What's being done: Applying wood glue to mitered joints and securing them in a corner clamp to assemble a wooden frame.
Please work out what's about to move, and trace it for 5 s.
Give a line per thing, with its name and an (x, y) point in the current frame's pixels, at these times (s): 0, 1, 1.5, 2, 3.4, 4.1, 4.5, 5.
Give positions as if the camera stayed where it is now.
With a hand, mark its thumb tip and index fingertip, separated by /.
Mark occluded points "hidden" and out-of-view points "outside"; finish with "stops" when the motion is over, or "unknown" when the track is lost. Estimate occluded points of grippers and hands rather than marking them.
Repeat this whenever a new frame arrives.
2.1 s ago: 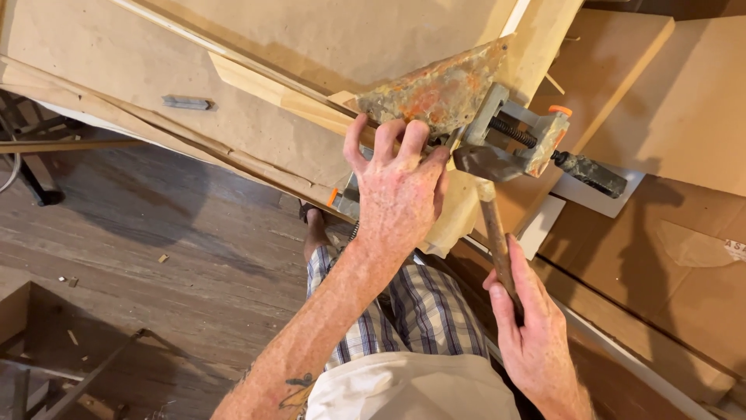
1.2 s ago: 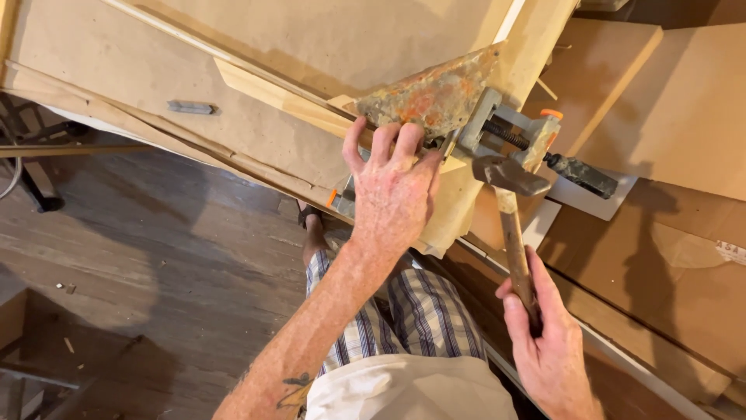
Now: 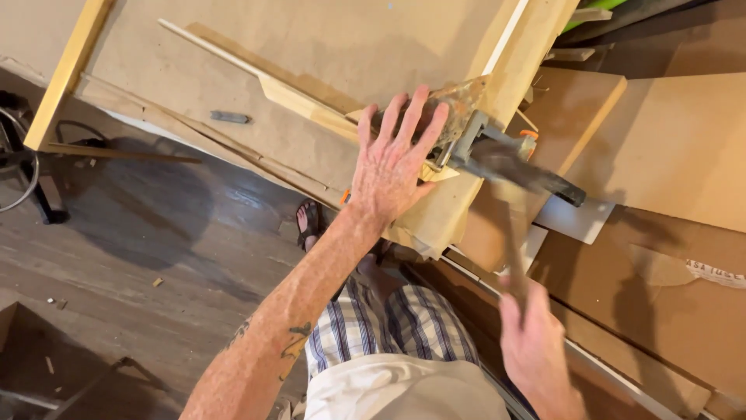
wooden-handled hammer: (515, 233) (539, 244) (512, 222) (537, 245) outside stops
paint-stained triangular plate: (449, 107) (447, 110) (452, 108) (450, 108) (436, 125) stops
gold L-shaped frame half: (344, 119) (341, 115) (342, 114) (342, 115) (443, 171) stops
left hand: (435, 188)/(444, 106) (440, 188)/(443, 104) (442, 182)/(444, 104) (442, 186)/(443, 104) (377, 259)/(353, 247) (371, 252)/(363, 268) (374, 255)/(362, 279) (375, 290)/(340, 262)
right hand: (508, 300)/(501, 284) (522, 301)/(516, 282) (509, 287)/(508, 272) (520, 297)/(516, 278) (568, 155)/(568, 124) (528, 189)/(541, 199) (534, 180)/(547, 187) (599, 159)/(563, 212)

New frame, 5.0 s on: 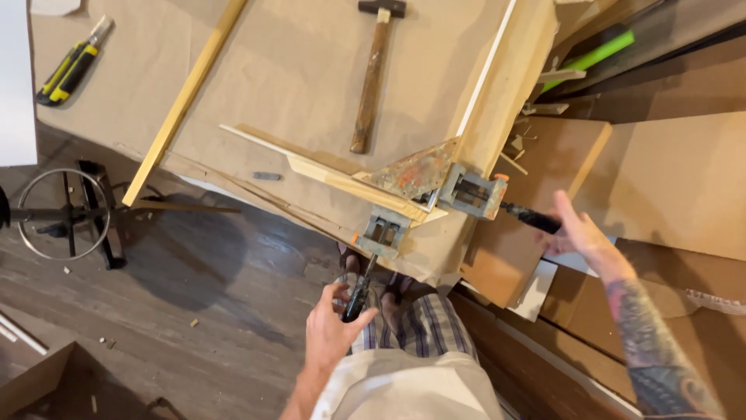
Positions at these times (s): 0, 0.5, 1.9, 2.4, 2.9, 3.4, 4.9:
paint-stained triangular plate: (416, 173) (416, 173) (416, 173) (422, 171) (419, 147) (428, 87) (445, 128)
gold L-shaped frame half: (428, 209) (428, 209) (428, 209) (428, 209) (428, 209) (428, 209) outside
left hand: (375, 311)/(346, 288) (346, 296)/(353, 327) (379, 242)/(344, 215) (420, 201)/(395, 142) (415, 177)/(401, 126) (435, 132)/(414, 81) unknown
right hand: (555, 193)/(534, 239) (537, 236)/(542, 214) (569, 216)/(561, 217) (548, 199)/(551, 188) (518, 161)/(513, 154) (517, 170)/(513, 161) (745, 187)/(685, 88)

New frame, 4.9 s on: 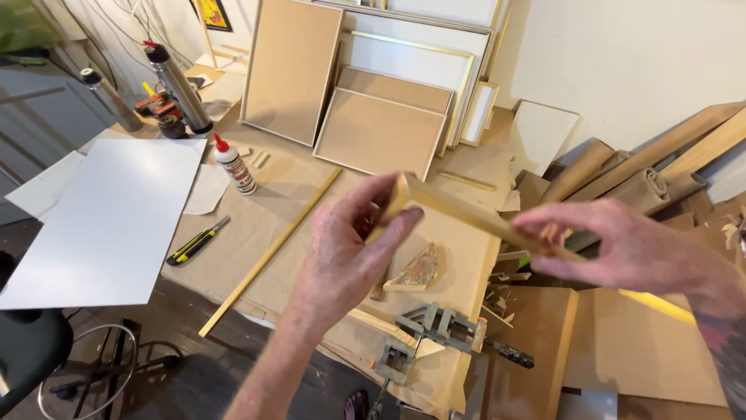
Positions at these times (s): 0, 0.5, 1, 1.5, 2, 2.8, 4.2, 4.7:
gold L-shaped frame half: (406, 189) (525, 310) (533, 321) (537, 313) (550, 321) (577, 338) (579, 342) (583, 347)
left hand: (415, 219)/(403, 179) (517, 361)/(539, 297) (527, 361)/(545, 325) (535, 359)/(554, 313) (543, 368)/(560, 317) (556, 377)/(579, 346) (569, 389)/(592, 339) (567, 389)/(590, 343)
right hand: (542, 273)/(511, 242) (517, 370)/(514, 277) (536, 359)/(527, 308) (629, 314)/(623, 277) (727, 360)/(727, 396) (609, 324)/(643, 270) (584, 372)/(637, 274) outside

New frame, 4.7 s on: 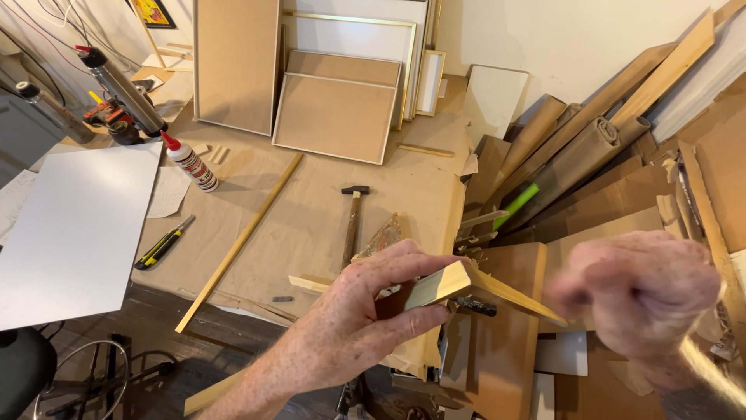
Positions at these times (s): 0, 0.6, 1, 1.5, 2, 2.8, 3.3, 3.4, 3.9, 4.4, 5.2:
gold L-shaped frame half: (459, 273) (453, 277) (447, 279) (129, 328) outside (176, 333) (165, 319) stops
left hand: (443, 310)/(466, 269) (444, 313)/(466, 267) (442, 309)/(464, 268) (150, 344)/(149, 302) outside (178, 340)/(175, 331) (72, 319)/(107, 293) (63, 317)/(111, 289) (100, 336)/(140, 306) (70, 357)/(125, 292) (165, 230)/(152, 222)
right hand: (607, 263)/(586, 271) (462, 317)/(498, 241) (450, 297)/(452, 264) (469, 352)/(451, 376) (186, 254)/(194, 295) (205, 222)/(190, 233) (87, 396)/(108, 320) (94, 373)/(102, 333) outside/(106, 364) outside/(167, 363) (249, 357)/(252, 354)

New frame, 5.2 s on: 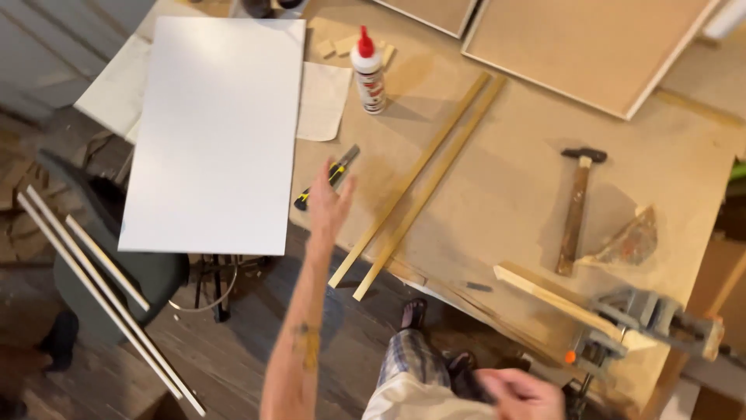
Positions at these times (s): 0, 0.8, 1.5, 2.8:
yellow and black utility knife: (329, 177) outside (670, 398) (670, 414)
left hand: (352, 177)/(330, 158) (651, 415)/(637, 387) (589, 344)/(604, 324) (591, 344)/(602, 326)
right hand: (482, 378)/(481, 371) (634, 403)/(658, 369) (668, 359)/(675, 348) (668, 413)/(649, 364)

